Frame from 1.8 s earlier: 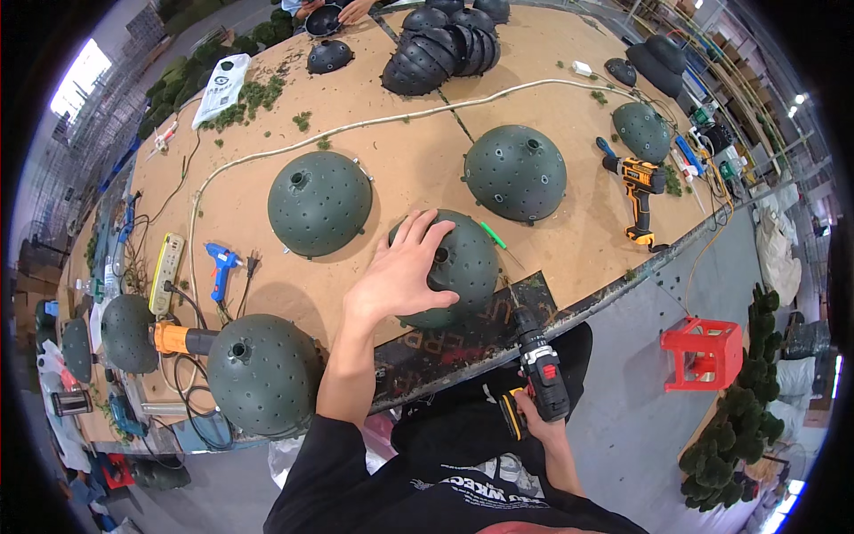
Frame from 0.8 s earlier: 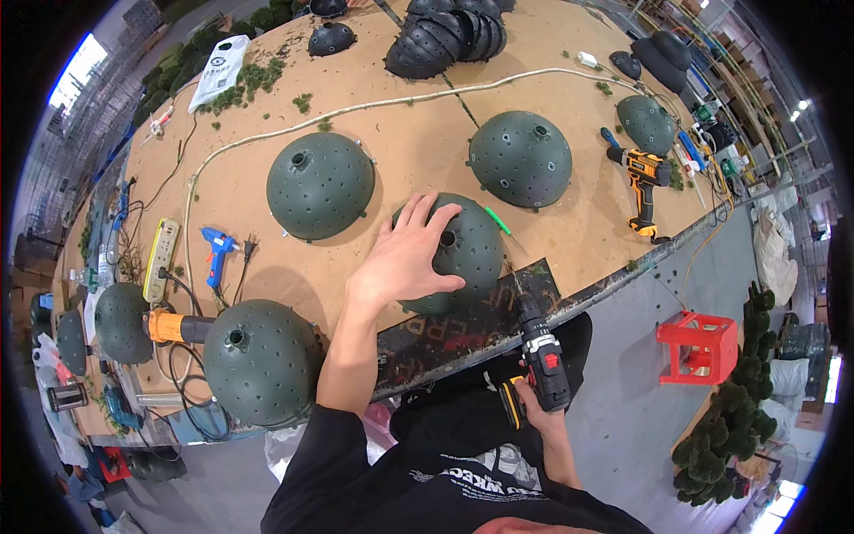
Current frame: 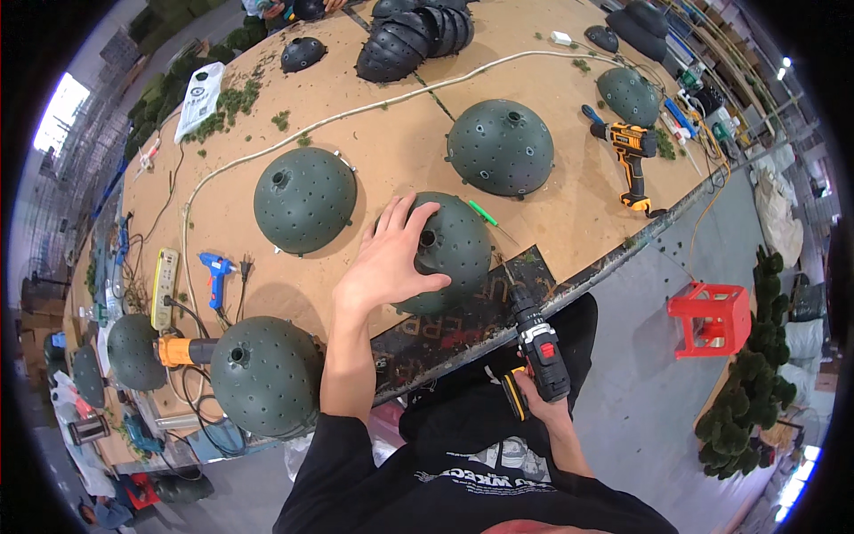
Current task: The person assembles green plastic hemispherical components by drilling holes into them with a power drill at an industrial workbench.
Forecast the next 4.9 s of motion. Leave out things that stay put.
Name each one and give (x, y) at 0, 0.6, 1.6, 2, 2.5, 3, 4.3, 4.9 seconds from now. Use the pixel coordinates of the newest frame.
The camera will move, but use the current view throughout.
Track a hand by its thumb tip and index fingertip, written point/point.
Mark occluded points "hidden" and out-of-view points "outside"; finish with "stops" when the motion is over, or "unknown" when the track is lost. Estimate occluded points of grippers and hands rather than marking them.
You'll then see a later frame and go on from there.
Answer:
black cordless drill with red switch: (542, 355) (542, 353) (561, 374) (565, 369) (568, 365) (564, 370) (563, 374) (541, 382)
left hand: (439, 281)/(431, 206) (430, 279)/(428, 207) (429, 257)/(431, 202) (435, 259)/(419, 198) (434, 257)/(415, 198) (432, 258)/(416, 198) (434, 260)/(418, 199) (428, 266)/(423, 201)
right hand: (514, 375)/(521, 368) (518, 375)/(526, 360) (543, 412)/(546, 390) (547, 408)/(546, 392) (546, 408)/(549, 389) (544, 414)/(547, 383) (546, 421)/(553, 373) (540, 416)/(542, 383)

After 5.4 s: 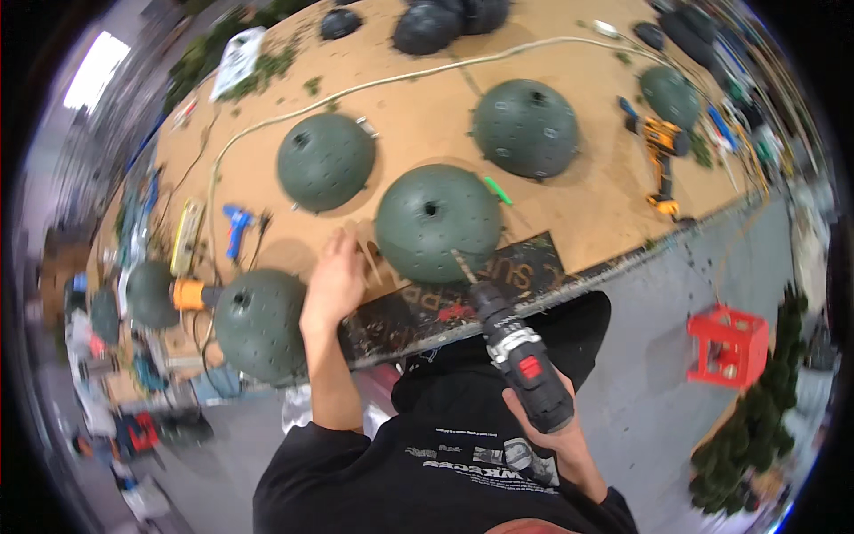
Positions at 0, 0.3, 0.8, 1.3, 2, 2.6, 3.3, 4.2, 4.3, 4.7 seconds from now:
black cordless drill with red switch: (524, 366) (546, 358) (548, 355) (538, 362) (528, 372) (562, 381) (551, 372) (562, 376) (567, 384) (564, 403)
left hand: (358, 256)/(352, 231) (374, 296)/(364, 261) (383, 311)/(373, 278) (379, 282)/(377, 268) (468, 193)/(468, 177) (471, 195)/(461, 168) (472, 191)/(459, 162) (468, 190)/(456, 168) stops
right hand: (504, 401)/(516, 370) (523, 389)/(530, 378) (523, 386)/(528, 377) (517, 390)/(524, 366) (525, 398)/(544, 366) (537, 418)/(546, 381) (525, 425)/(541, 365) (526, 413)/(548, 372) (527, 419)/(549, 379) (527, 420)/(547, 397)

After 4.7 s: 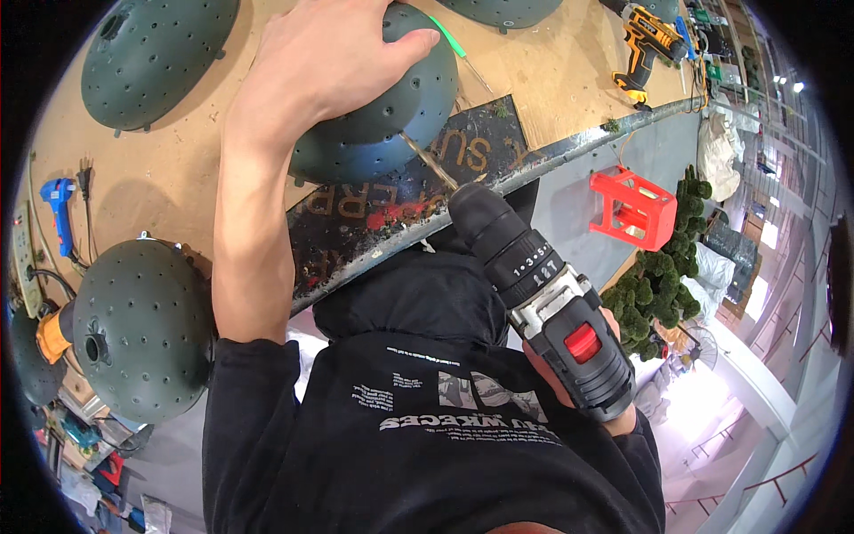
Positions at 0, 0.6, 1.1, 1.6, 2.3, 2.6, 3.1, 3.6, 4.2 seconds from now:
green perforated plastic dome: (371, 93) (381, 104) (373, 97) (366, 95) (364, 97) (364, 95) (371, 98) (374, 99) (393, 102)
black cordless drill with red switch: (563, 324) (565, 329) (551, 318) (546, 304) (529, 291) (535, 279) (544, 286) (537, 298) (527, 273)
left hand: (421, 33)/(385, 2) (429, 45)/(404, 8) (398, 69)/(335, 43) (344, 71)/(361, 36) (349, 8)/outside (384, 11)/(369, 4) (382, 15)/(386, 0) (384, 14)/outside (405, 24)/(422, 10)
right hand: (522, 348)/(541, 317) (523, 356)/(540, 312) (516, 344)/(525, 321) (521, 331)/(538, 296) (516, 332)/(525, 302) (519, 335)/(528, 293) (520, 342)/(526, 296) (521, 339)/(526, 289) (515, 318)/(515, 265)

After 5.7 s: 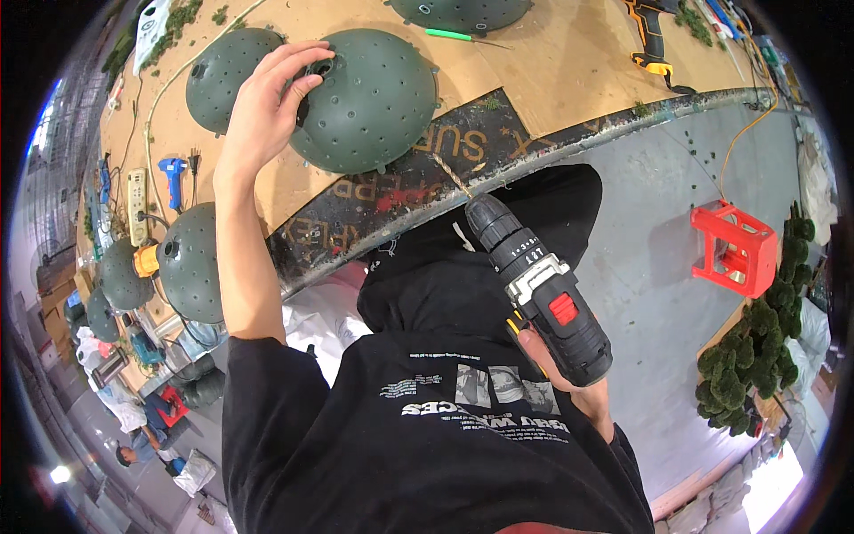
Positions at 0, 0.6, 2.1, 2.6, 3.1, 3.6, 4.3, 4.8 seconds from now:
black cordless drill with red switch: (548, 302) (528, 291) (499, 269) (488, 290) (448, 234) (561, 318) (560, 305) (565, 294)
left hand: (313, 74)/(327, 51) (328, 80)/(339, 59) (360, 68)/(353, 44) (350, 62)/(351, 46) (358, 58)/(370, 38) (349, 89)/(329, 73) (346, 83)/(328, 71) (329, 67)/(333, 45)
right hand: (522, 332)/(534, 289) (505, 335)/(519, 297) (476, 324)/(493, 275) (460, 324)/(496, 299) (437, 291)/(461, 245) (517, 349)/(525, 335) (525, 337)/(537, 299) (532, 328)/(541, 306)

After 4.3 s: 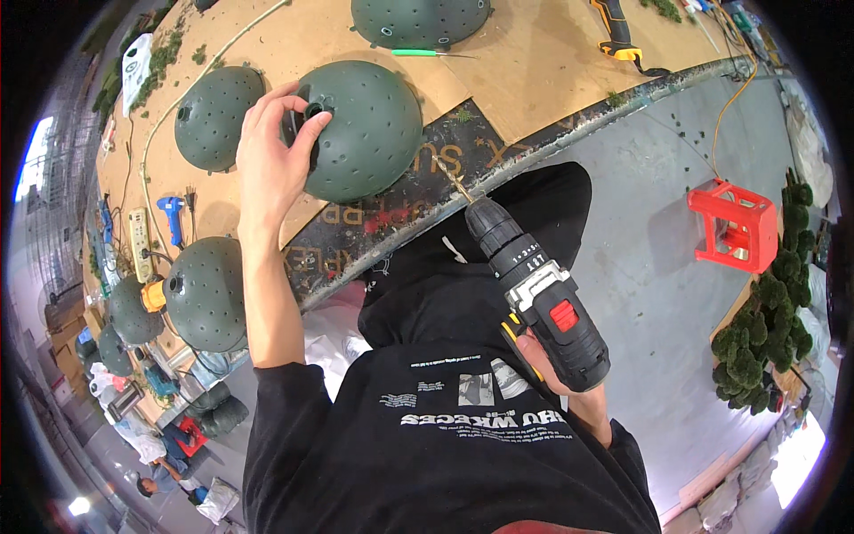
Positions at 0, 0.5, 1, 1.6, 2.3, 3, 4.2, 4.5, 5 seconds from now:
black cordless drill with red switch: (550, 307) (554, 297) (514, 269) (460, 245) (465, 248) (453, 261) (559, 272) (605, 141) (574, 43)
left hand: (320, 114)/(302, 105) (303, 101)/(304, 79) (325, 76)/(330, 56) (334, 76)/(338, 54) (330, 74)/(331, 59) (336, 75)/(339, 57) (335, 72)/(340, 57) (317, 96)/(309, 82) (347, 112)/(303, 88)
right hand: (518, 342)/(526, 303) (526, 332)/(531, 310) (505, 318)/(510, 278) (479, 316)/(485, 263) (479, 323)/(488, 267) (474, 313)/(493, 269) (542, 324)/(544, 283) (572, 146)/(580, 115) (530, 44)/(554, 23)

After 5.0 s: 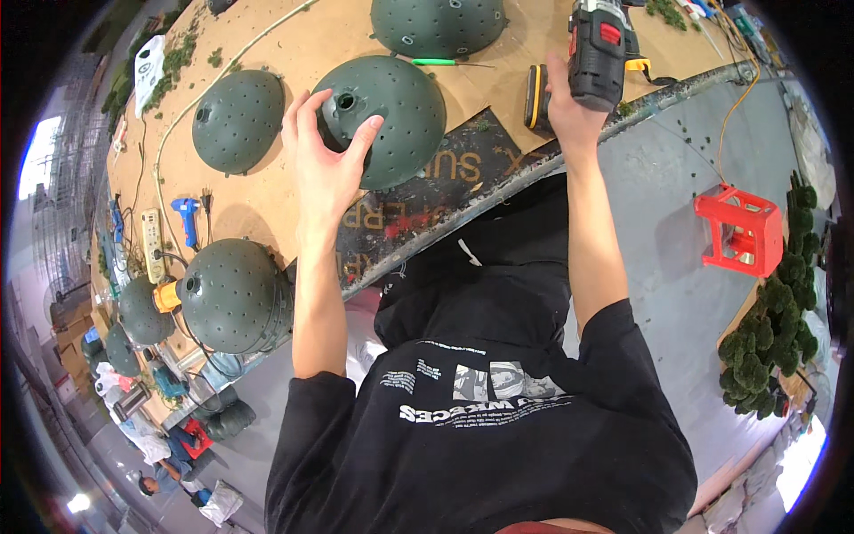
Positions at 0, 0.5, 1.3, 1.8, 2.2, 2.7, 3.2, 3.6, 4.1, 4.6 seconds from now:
green perforated plastic dome: (376, 121) (369, 127) (369, 124) (367, 120) (354, 122) (356, 160) (354, 163) (365, 186) stops
left hand: (372, 117)/(328, 91) (326, 113)/(320, 100) (371, 164)/(307, 159) (383, 136)/(314, 150) (361, 140)/(298, 148) (342, 191)/(291, 162) (342, 205)/(290, 169) (343, 231)/(302, 178) (348, 254)/(303, 195) (350, 235)/(305, 172)
right hand: (548, 55)/(570, 35) (544, 56)/(568, 41) (553, 56)/(572, 40) (523, 166)/(531, 144) (408, 110)/(413, 81) (430, 217)/(427, 173) (403, 160)/(399, 117) (410, 189)/(417, 144) (414, 215)/(376, 148) (415, 192)/(385, 132)

